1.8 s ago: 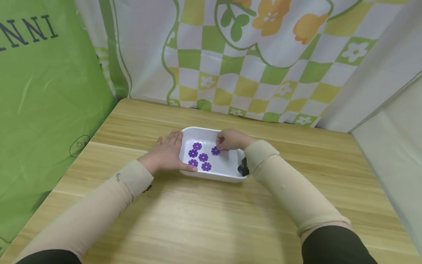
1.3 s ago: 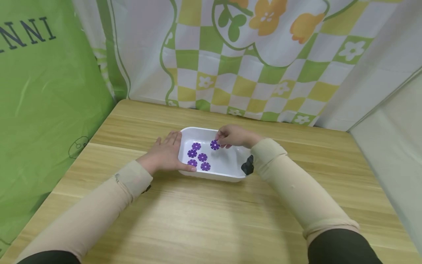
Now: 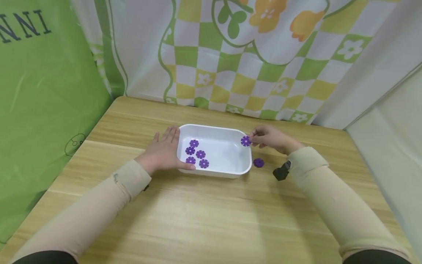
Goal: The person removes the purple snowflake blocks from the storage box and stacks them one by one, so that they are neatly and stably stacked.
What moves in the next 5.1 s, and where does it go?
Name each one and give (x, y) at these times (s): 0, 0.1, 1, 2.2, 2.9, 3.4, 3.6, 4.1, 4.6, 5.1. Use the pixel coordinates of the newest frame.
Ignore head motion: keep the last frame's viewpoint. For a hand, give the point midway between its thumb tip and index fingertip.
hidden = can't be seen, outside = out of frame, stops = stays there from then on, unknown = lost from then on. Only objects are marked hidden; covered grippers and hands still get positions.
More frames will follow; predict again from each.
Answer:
purple snowflake block: (246, 141) (249, 141) (263, 155) (260, 161) stops
right hand: (252, 140) (255, 140) (270, 154) (267, 160) (266, 160) (265, 159) (266, 156) (250, 137) (220, 134) (209, 146)

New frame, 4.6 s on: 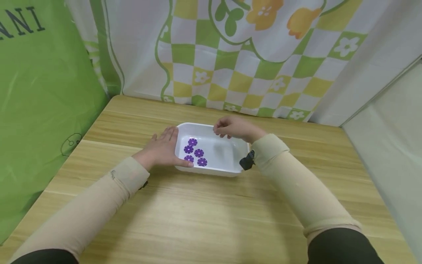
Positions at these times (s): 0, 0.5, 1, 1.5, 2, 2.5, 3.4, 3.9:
purple snowflake block: (202, 162) (202, 162) (202, 162) (202, 162) (202, 160) (202, 159) (210, 139) (226, 133)
right hand: (218, 133) (207, 144) (208, 155) (206, 160) (204, 162) (207, 154) (217, 139) (234, 132)

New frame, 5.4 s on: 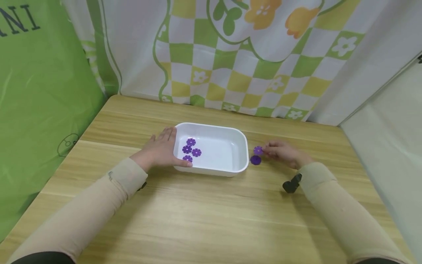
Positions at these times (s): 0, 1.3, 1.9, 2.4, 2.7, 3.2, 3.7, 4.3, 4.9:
purple snowflake block: (258, 150) (256, 159) stops
right hand: (264, 151) (263, 158) (262, 158) (263, 156) (257, 142) (228, 134) (208, 138) (201, 142) (200, 152)

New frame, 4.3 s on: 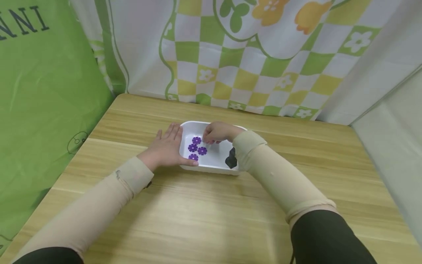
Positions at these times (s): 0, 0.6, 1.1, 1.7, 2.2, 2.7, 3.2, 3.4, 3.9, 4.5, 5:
purple snowflake block: (202, 151) (201, 150) (204, 149) (212, 140) (224, 141) (230, 142) (235, 138) (243, 133) (257, 137) (266, 153) (265, 157)
right hand: (207, 141) (205, 151) (209, 149) (217, 138) (229, 138) (235, 140) (242, 136) (250, 133) (263, 137) (272, 152) (270, 155)

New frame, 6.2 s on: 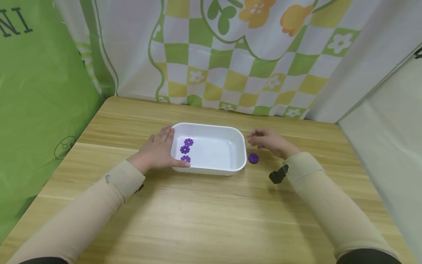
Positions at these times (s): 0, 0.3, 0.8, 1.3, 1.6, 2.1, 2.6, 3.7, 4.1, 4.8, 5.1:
purple snowflake block: (185, 159) (185, 159) (185, 159) (185, 159) (185, 159) (185, 159) (185, 157) (211, 127) (225, 129) (246, 129) (251, 131)
right hand: (250, 140) (229, 136) (204, 140) (193, 141) (194, 139) (190, 157) (190, 157) (218, 128) (232, 128) (253, 128) (258, 131)

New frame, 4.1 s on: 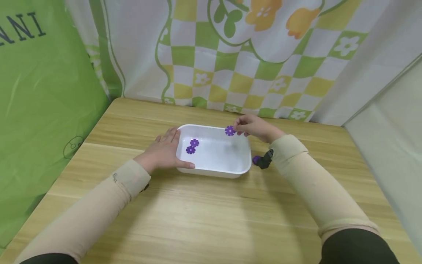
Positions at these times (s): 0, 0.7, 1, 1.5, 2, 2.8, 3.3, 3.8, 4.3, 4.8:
purple snowflake block: (230, 131) (251, 131) (256, 133) (261, 142) (260, 154) (259, 157) (258, 159) (258, 159) (258, 159) hidden
right hand: (236, 130) (258, 130) (263, 133) (266, 142) (266, 153) (265, 156) (264, 156) (265, 154) (242, 132) (202, 133)

